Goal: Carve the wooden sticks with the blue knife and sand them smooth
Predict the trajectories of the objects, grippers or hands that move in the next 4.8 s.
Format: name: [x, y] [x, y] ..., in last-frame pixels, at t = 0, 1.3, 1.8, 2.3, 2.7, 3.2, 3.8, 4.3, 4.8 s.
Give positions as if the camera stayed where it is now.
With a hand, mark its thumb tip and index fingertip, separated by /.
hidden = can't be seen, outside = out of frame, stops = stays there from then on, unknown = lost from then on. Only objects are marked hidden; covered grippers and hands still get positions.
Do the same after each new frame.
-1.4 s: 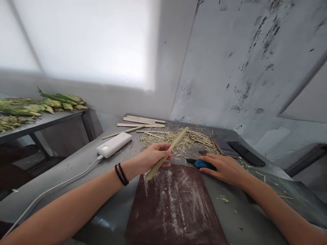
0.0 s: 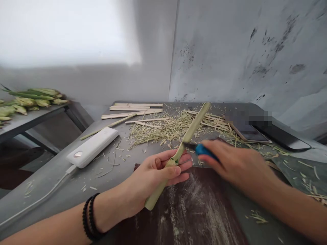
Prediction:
blue utility knife: [205, 152] [202, 161] [201, 169] [205, 158] [203, 161] [205, 156] [204, 162] [208, 158] [203, 169]
left hand: [185, 169]/[188, 153] [188, 169]/[190, 153] [189, 171]/[192, 155] [189, 169]/[191, 155] [190, 171]/[189, 157] [191, 168]/[192, 155] [189, 169]/[187, 157] [191, 170]/[192, 157] [191, 173]/[193, 158]
right hand: [203, 158]/[204, 146] [200, 169]/[202, 156] [199, 175]/[201, 162] [201, 170]/[203, 157] [201, 170]/[202, 156] [202, 164]/[206, 151] [203, 168]/[204, 155] [204, 168]/[206, 155] [204, 173]/[205, 159]

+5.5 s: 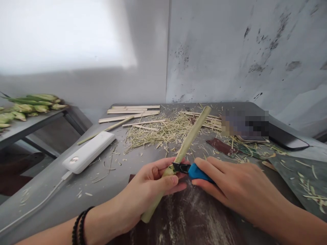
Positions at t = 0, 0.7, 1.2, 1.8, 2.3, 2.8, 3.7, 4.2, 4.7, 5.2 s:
flat bamboo stick: [177, 161] [177, 163] [176, 160] [176, 160] [178, 162] [177, 163] [179, 165] [180, 167] [167, 181] [167, 178]
blue utility knife: [198, 173] [222, 141] [199, 168] [199, 168] [211, 151] [199, 173] [210, 159] [227, 133] [202, 170] [209, 157]
left hand: [187, 176]/[188, 160] [184, 178]/[187, 163] [183, 173]/[187, 159] [184, 175]/[186, 160] [186, 177]/[188, 161] [185, 176]/[186, 162] [186, 180]/[187, 163] [184, 181]/[186, 165] [181, 166]/[181, 167] [180, 167]/[183, 166]
right hand: [197, 180]/[199, 165] [215, 148]/[220, 138] [197, 177]/[200, 161] [195, 176]/[197, 161] [206, 160]/[208, 148] [200, 173]/[202, 158] [209, 161]/[209, 148] [220, 140]/[225, 130] [200, 178]/[200, 165] [206, 165]/[206, 151]

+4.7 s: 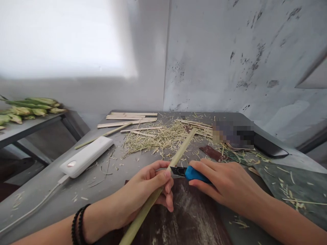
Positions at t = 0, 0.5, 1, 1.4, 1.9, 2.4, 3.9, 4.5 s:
flat bamboo stick: [162, 184] [162, 181] [162, 183] [162, 184] [164, 177] [162, 186] [160, 189] [161, 181]
blue utility knife: [195, 175] [200, 162] [194, 175] [194, 175] [194, 166] [197, 164] [205, 145] [192, 170]
left hand: [175, 170]/[175, 171] [174, 171]/[177, 171] [175, 172]/[177, 173] [177, 172]/[177, 174] [176, 168]/[177, 170] [177, 174]/[179, 177] [175, 175]/[176, 175] [175, 172]/[172, 170]
right hand: [192, 182]/[192, 170] [197, 170]/[198, 157] [196, 173]/[197, 160] [194, 174]/[195, 162] [191, 176]/[193, 163] [196, 170]/[196, 158] [202, 152]/[204, 144] [189, 177]/[190, 166]

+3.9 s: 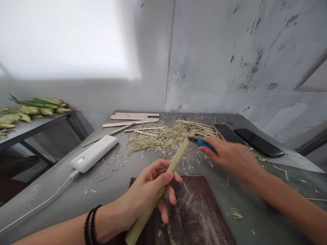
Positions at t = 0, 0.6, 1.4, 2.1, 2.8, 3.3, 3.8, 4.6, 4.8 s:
flat bamboo stick: [163, 182] [164, 176] [166, 173] [163, 162] [154, 152] [154, 153] [154, 152] [152, 160] [153, 160]
blue utility knife: [205, 144] [192, 166] [197, 157] [203, 151] [205, 169] stops
smartphone with purple screen: [228, 134] [228, 134] [228, 134] [228, 134] [226, 133] [225, 132] [223, 132] [174, 144] [174, 144]
dark red sandpaper sheet: [176, 216] [176, 216] [176, 216] [173, 215] [162, 197] stops
left hand: [177, 170]/[178, 170] [177, 167]/[175, 166] [178, 166]/[176, 163] [171, 158]/[169, 153] [162, 148]/[160, 144] [163, 148]/[161, 145] [162, 148]/[160, 145] [159, 150]/[164, 140] [160, 149]/[162, 140]
right hand: [202, 150]/[204, 144] [190, 173]/[191, 164] [193, 158]/[192, 150] [198, 151]/[201, 148] unknown

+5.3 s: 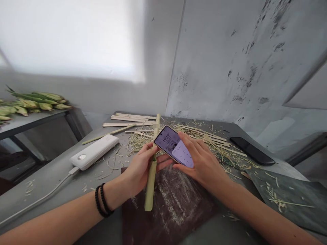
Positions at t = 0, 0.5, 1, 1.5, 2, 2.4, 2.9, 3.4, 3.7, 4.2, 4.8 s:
flat bamboo stick: [154, 161] [151, 155] [151, 155] [150, 155] [151, 155] [152, 161] [157, 165] [160, 161] [161, 161] [160, 163] [163, 165]
blue utility knife: [204, 170] [204, 170] [204, 170] [204, 170] [204, 170] [204, 170] [204, 170] [204, 170] [200, 170] [194, 153] [193, 153]
smartphone with purple screen: [175, 147] [178, 152] [179, 151] [177, 150] [182, 153] [209, 136] [227, 142] [220, 144] stops
left hand: [162, 146]/[161, 144] [160, 144]/[158, 143] [161, 143]/[158, 143] [160, 143]/[158, 141] [158, 144]/[157, 142] [160, 147]/[159, 145] [165, 153]/[165, 151] [163, 162]/[168, 147] [166, 162]/[171, 148] [172, 163]/[172, 149] [170, 159]/[171, 150]
right hand: [177, 162]/[178, 134] [188, 156]/[180, 137] [186, 162]/[181, 136] [188, 157]/[181, 135] [193, 145]/[185, 137] [217, 133]/[213, 127] [229, 135]/[228, 135] [213, 139]/[213, 134] [193, 169]/[192, 163] [192, 159]/[192, 151] [190, 157]/[191, 150]

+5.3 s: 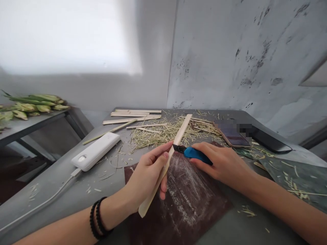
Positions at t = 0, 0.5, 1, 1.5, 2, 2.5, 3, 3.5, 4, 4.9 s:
flat bamboo stick: [167, 161] [167, 160] [168, 162] [168, 158] [173, 164] [197, 140] [179, 137] [180, 136] [193, 142] [203, 187]
blue utility knife: [195, 154] [197, 159] [202, 152] [201, 150] [210, 146] [227, 130] [201, 156] [199, 157] [234, 123] [223, 149]
left hand: [169, 153]/[171, 143] [170, 153]/[171, 143] [171, 153]/[171, 144] [171, 153]/[171, 143] [180, 162]/[177, 147] [180, 159]/[186, 163] [179, 157]/[175, 160] [180, 158]/[173, 164] [185, 167]/[179, 170] [150, 150]/[159, 155]
right hand: [193, 162]/[192, 153] [194, 164]/[192, 153] [195, 160]/[194, 150] [197, 153]/[200, 143] [197, 149]/[198, 133] [211, 133]/[212, 123] [193, 158]/[194, 147] [193, 160]/[195, 150] [218, 132]/[222, 123] unknown

